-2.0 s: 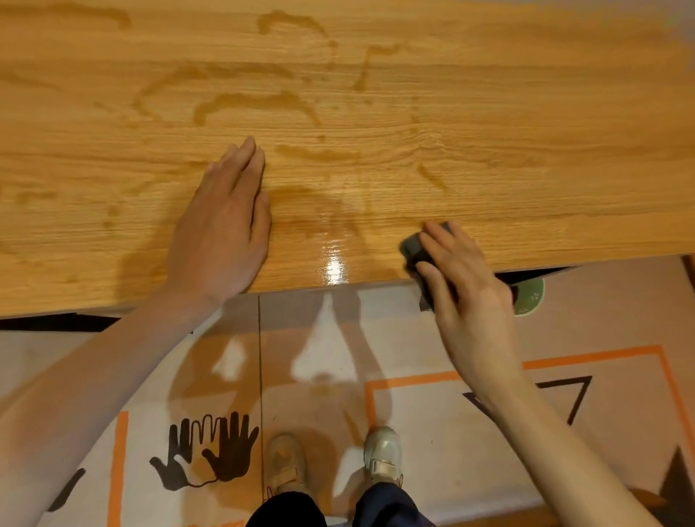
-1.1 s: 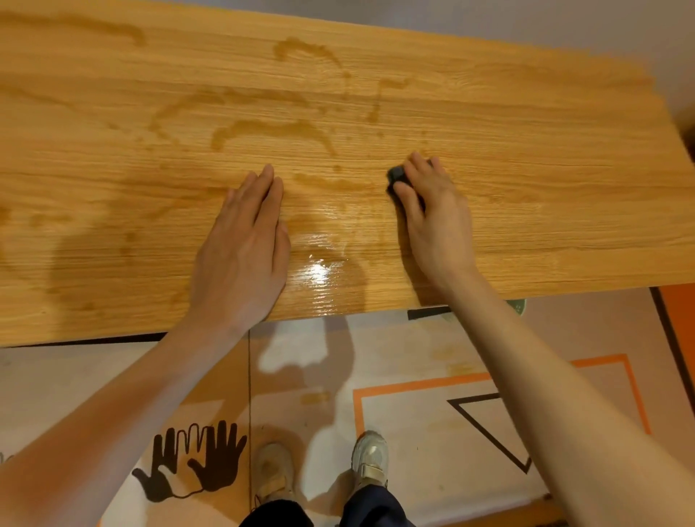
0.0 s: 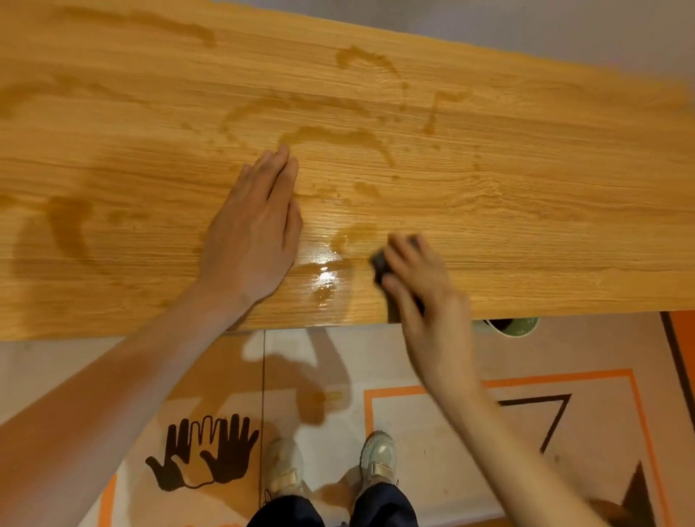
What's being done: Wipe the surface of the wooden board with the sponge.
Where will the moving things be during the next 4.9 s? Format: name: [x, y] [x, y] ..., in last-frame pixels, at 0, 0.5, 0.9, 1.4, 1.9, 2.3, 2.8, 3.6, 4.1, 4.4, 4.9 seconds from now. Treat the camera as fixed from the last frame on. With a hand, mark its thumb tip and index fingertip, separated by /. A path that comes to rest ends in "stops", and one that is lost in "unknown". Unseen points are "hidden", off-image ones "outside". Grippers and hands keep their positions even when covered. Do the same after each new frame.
dark gray sponge: [389, 266] [371, 271] [420, 220] [457, 209] [435, 185] [354, 165] [349, 147] [451, 132] [456, 118] [351, 92] [477, 140]
left hand: [295, 194]/[286, 153] [292, 196]/[285, 153] [293, 198]/[288, 155] [297, 204]/[290, 161] [297, 202]/[291, 160] [295, 203]/[290, 162] [283, 139]/[281, 104] [279, 103]/[278, 68] [282, 106]/[276, 68] [284, 99]/[276, 69] [298, 87]/[284, 56]
right hand: [389, 278]/[386, 247] [367, 285]/[367, 251] [416, 234]/[419, 208] [458, 223]/[457, 199] [436, 201]/[432, 177] [353, 188]/[353, 163] [350, 165]/[350, 144] [455, 139]/[452, 126] [453, 122]/[455, 108] [351, 103]/[348, 91] [476, 155]/[470, 129]

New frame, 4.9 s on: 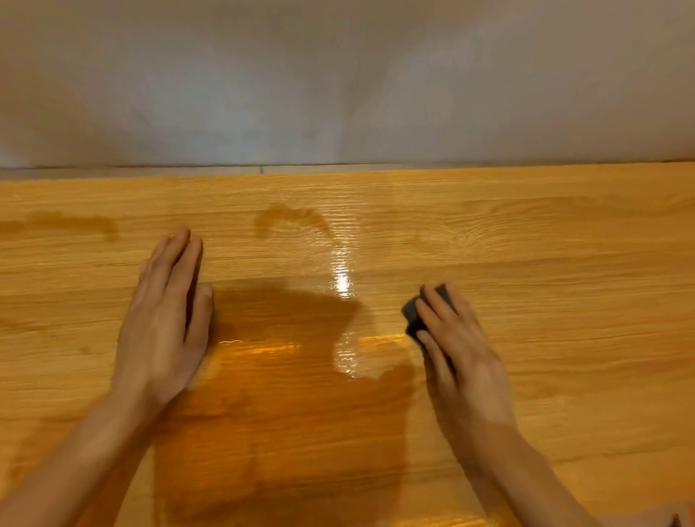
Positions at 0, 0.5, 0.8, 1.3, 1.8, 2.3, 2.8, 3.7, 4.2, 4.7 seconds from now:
dark gray sponge: [422, 312] [405, 302] [377, 179] [343, 187] [315, 194] [279, 208] [273, 171] [439, 165] [415, 169] [318, 171]
left hand: [204, 284]/[194, 236] [209, 267]/[196, 221] [207, 266]/[196, 221] [208, 268]/[195, 223] [208, 267]/[194, 222] [210, 267]/[196, 221] [200, 252]/[185, 209] [201, 252]/[184, 206] [201, 255]/[183, 209] [150, 265]/[131, 209]
right hand: [421, 333]/[415, 297] [418, 328]/[394, 292] [377, 192]/[372, 166] [344, 199]/[340, 172] [313, 206]/[312, 180] [278, 220]/[279, 191] [267, 167]/[273, 171] [441, 161]/[442, 160] [415, 177]/[429, 151] [317, 179]/[325, 154]

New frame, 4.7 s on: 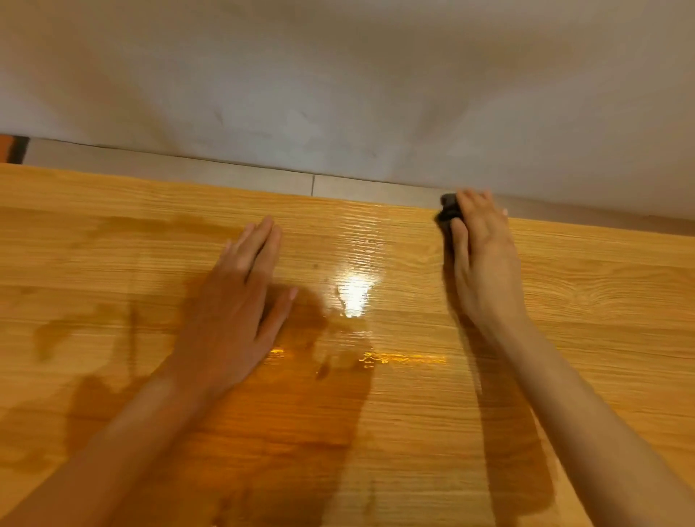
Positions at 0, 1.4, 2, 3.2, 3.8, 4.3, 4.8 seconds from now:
dark gray sponge: [454, 211] [379, 202] [321, 237] [256, 271] [211, 194] [196, 189] [268, 253]
left hand: [296, 285]/[277, 225] [164, 272]/[141, 217] [162, 273]/[140, 220] [154, 269]/[137, 218] [157, 269]/[141, 219] [116, 324]/[103, 269] [111, 343]/[98, 287]
right hand: [457, 219]/[459, 194] [375, 203]/[388, 186] [314, 250]/[326, 217] [247, 284]/[250, 247] [204, 203]/[214, 176] [183, 194]/[199, 178] [263, 264]/[278, 234]

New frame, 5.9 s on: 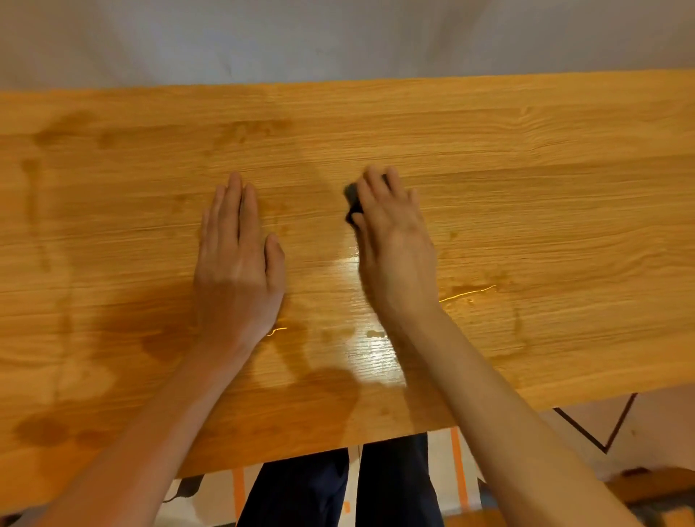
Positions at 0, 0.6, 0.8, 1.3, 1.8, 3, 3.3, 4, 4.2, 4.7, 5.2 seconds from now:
dark gray sponge: [362, 201] [392, 221] [477, 223] [487, 241] [483, 238] [440, 284] [419, 324] [357, 313] [361, 383] [345, 406] [332, 387]
left hand: [263, 229]/[238, 186] [263, 228]/[238, 185] [262, 228]/[236, 184] [275, 265]/[247, 217] [301, 327]/[279, 279] [301, 322]/[280, 276] [300, 322]/[277, 275] [303, 324]/[279, 275] [304, 328]/[282, 277] [268, 367]/[244, 312] [267, 362]/[245, 308]
right hand: [362, 213]/[364, 184] [393, 238]/[393, 208] [474, 232]/[491, 206] [491, 253]/[500, 224] [485, 250]/[486, 213] [440, 303]/[435, 266] [422, 341]/[408, 305] [357, 330]/[352, 293] [360, 404]/[352, 360] [345, 429]/[335, 382] [328, 403]/[331, 364]

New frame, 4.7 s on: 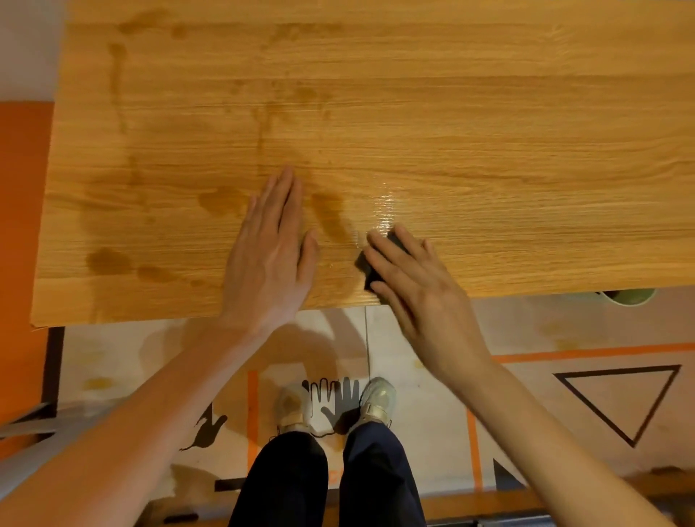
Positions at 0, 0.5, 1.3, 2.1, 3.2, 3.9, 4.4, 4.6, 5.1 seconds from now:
dark gray sponge: [377, 262] [365, 250] [480, 276] [458, 292] [227, 303] [246, 303] [334, 174] [293, 228] [257, 245]
left hand: [309, 225]/[290, 175] [308, 222]/[291, 173] [305, 219]/[287, 172] [307, 225]/[292, 176] [150, 221]/[134, 177] [150, 223]/[131, 178] [149, 227]/[131, 180] stops
right hand: [376, 279]/[368, 243] [361, 263]/[365, 230] [489, 285]/[486, 249] [466, 306]/[466, 275] [253, 311]/[226, 288] [252, 317]/[248, 282] [328, 172]/[335, 155] [287, 235]/[294, 204] [253, 255]/[258, 218]

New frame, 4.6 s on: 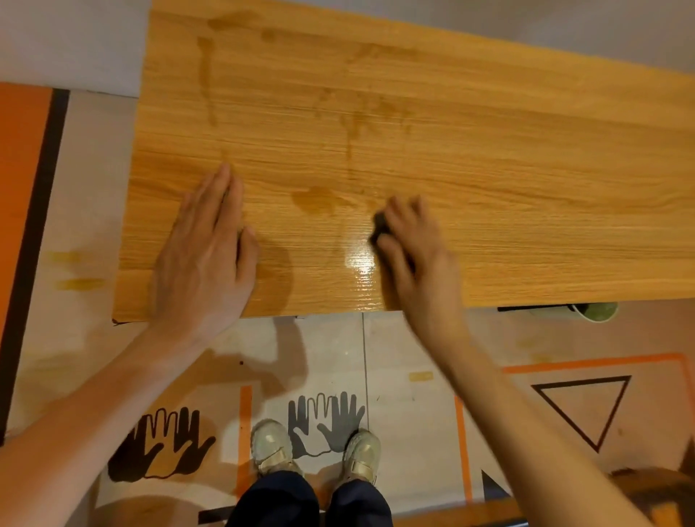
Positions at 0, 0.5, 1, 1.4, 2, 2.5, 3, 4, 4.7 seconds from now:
dark gray sponge: [387, 231] [356, 246] [327, 273] [313, 178] [429, 185] [434, 164] [388, 139] [342, 98] [441, 93]
left hand: [248, 222]/[228, 172] [248, 224]/[230, 171] [247, 219]/[228, 167] [245, 220]/[230, 171] [246, 223]/[233, 174] [246, 224]/[233, 179] [228, 156]/[214, 109] [237, 93]/[228, 52] [238, 95]/[230, 54]
right hand: [385, 238]/[387, 209] [354, 256]/[356, 220] [323, 284]/[324, 245] [311, 187]/[312, 160] [433, 189]/[430, 166] [434, 172]/[429, 148] [391, 154]/[388, 132] [342, 108]/[342, 90] [438, 92]/[445, 84]

